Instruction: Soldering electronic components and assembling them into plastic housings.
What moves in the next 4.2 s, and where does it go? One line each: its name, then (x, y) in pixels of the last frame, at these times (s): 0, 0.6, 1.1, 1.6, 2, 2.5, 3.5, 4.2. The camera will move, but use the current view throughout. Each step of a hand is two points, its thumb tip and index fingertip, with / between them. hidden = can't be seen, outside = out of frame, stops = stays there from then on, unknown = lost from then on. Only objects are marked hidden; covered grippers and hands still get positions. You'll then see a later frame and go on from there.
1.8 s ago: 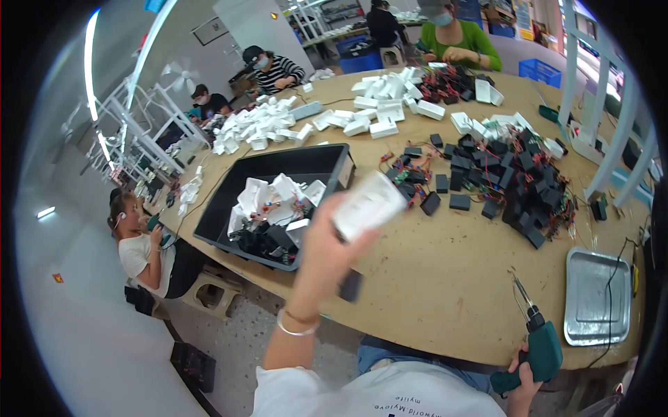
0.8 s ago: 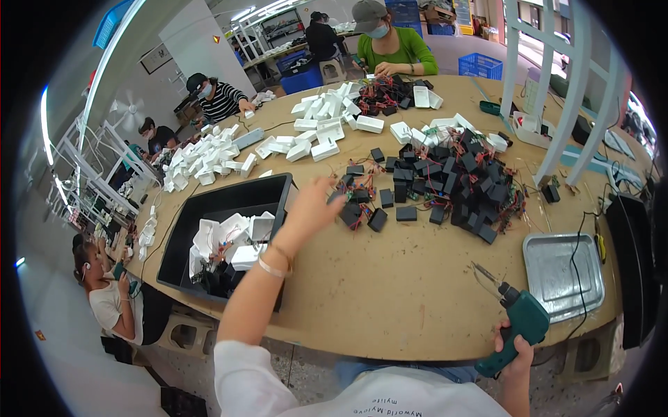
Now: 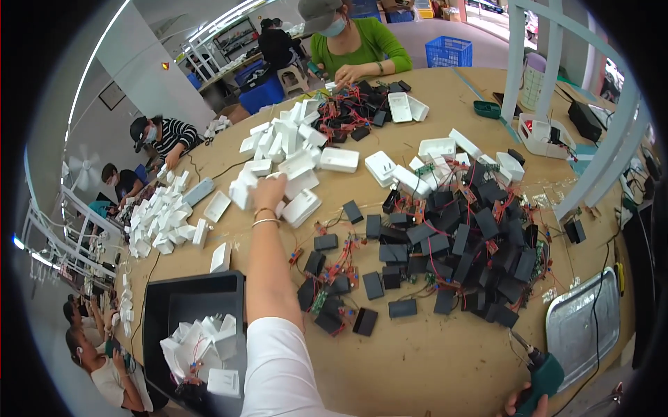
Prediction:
white plastic housing: hidden (321, 247) (408, 338) (410, 362) stops
black module with wired circuit board: (403, 308) (403, 308) (403, 308) (398, 308) (342, 371) (319, 372) (353, 384) (342, 389)
white plastic housing: hidden (304, 229) (303, 243) stops
white plastic housing: (243, 190) (272, 228) stops
left hand: (280, 179)/(272, 185) (326, 264)/(303, 232) (389, 347)/(390, 331) (413, 318)/(402, 296) (350, 378)/(345, 361) (386, 346)/(373, 339) (370, 353)/(374, 345) (368, 357)/(369, 334)
right hand: (546, 391)/(525, 383) (541, 377)/(520, 371) (540, 377)/(520, 368) (538, 389)/(519, 375) (542, 385)/(523, 372) stops

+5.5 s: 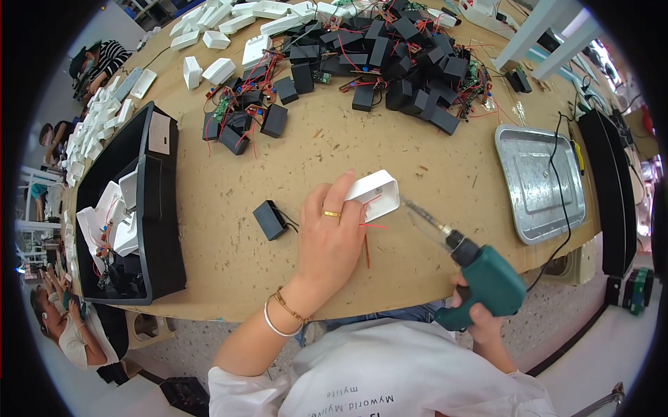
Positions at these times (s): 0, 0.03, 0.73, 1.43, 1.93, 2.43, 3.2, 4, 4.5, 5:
green soldering gun: (491, 281) (487, 286) (462, 280) (467, 277) (465, 280) (467, 279) (480, 289) (477, 291) (468, 279) (471, 270)
right hand: (479, 306)/(464, 274) (471, 312)/(460, 279) (434, 303)/(441, 286) (441, 300)/(445, 279) (437, 302)/(445, 279) (439, 302)/(444, 278) (454, 313)/(451, 276) (450, 313)/(450, 277) (439, 309)/(443, 276) (448, 300)/(445, 264)

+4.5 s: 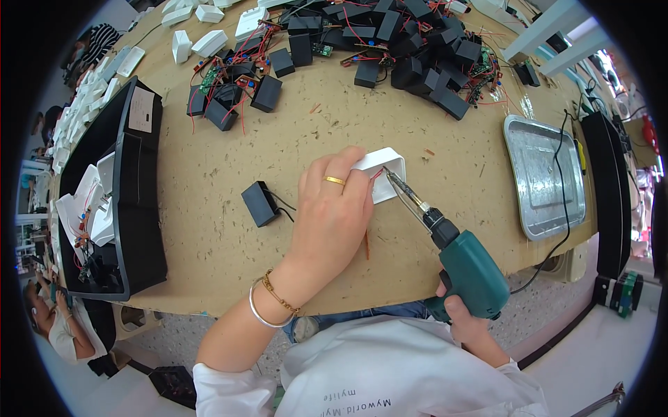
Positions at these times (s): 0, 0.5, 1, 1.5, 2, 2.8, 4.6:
green soldering gun: (472, 273) (476, 264) (476, 262) (475, 261) (475, 262) (477, 265) (484, 257)
right hand: (441, 304)/(445, 268) (452, 296)/(447, 256) (451, 292)/(445, 260) (447, 292)/(447, 260) (449, 292)/(445, 270) (456, 298)/(449, 259) (466, 292)/(453, 257)

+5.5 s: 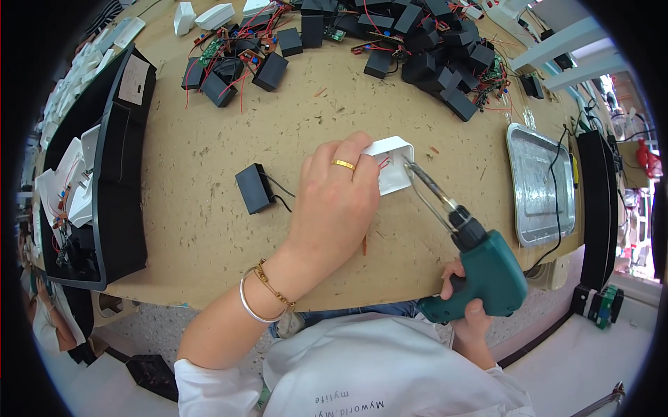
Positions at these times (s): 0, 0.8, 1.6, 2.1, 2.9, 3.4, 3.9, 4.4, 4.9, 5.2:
green soldering gun: (491, 273) (638, 293) (525, 214) (523, 209) (517, 206) (523, 206) (510, 201) (513, 182) (521, 195) (516, 181)
white plastic housing: hidden (375, 166) (168, 129) hidden hidden hidden hidden hidden hidden hidden
black module with wired circuit board: hidden (267, 192) (226, 258) hidden hidden hidden hidden hidden hidden hidden
white plastic housing: (214, 17) (214, 17) (214, 17) (214, 17) (201, 16) (368, 170) (338, 145) stops
black module with wired circuit board: hidden hidden hidden hidden hidden hidden (241, 41) (273, 62) (294, 39) (271, 79)

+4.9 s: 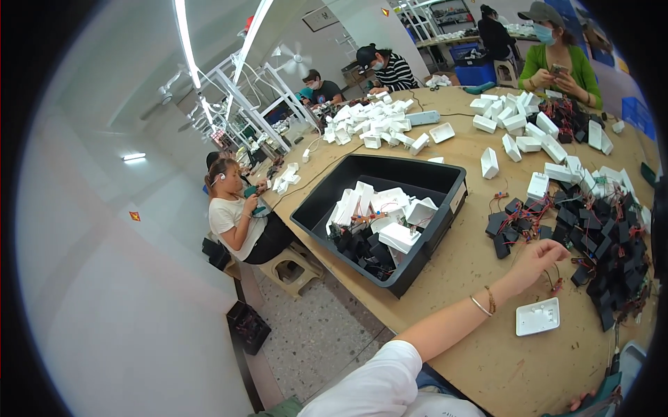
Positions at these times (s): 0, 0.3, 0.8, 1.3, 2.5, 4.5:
green soldering gun: (605, 394) (610, 384) (605, 397) (599, 410) (603, 405) (602, 404)
white plastic housing: (538, 317) (538, 317) (536, 317) (539, 322) (539, 322) (550, 336)
black module with wired circuit board: (545, 236) (524, 255) (525, 257) (527, 254) (504, 249) (489, 340)
left hand: (560, 253)/(564, 252) (545, 302)/(550, 295) (543, 316)/(550, 307) (544, 302)/(554, 290) (474, 272)/(495, 262) (538, 358)/(538, 351)

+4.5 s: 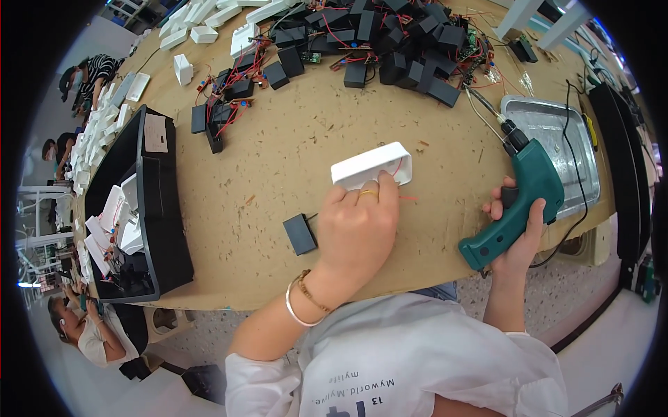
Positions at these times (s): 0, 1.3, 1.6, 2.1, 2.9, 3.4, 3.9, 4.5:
green soldering gun: (535, 182) (495, 252) (491, 250) (487, 250) (483, 251) (483, 251) (482, 253) (490, 271)
white plastic housing: (372, 167) (390, 161) stops
left hand: (385, 197)/(376, 191) (378, 187)/(376, 181) (379, 187)/(376, 182) (376, 186)/(375, 179) (377, 188)/(375, 179) stops
right hand: (543, 198)/(507, 179) (480, 284)/(472, 243) (468, 283)/(468, 243) (462, 282)/(465, 244) (455, 283)/(460, 247) (457, 281)/(460, 250) (456, 283)/(461, 247) (467, 303)/(462, 256)

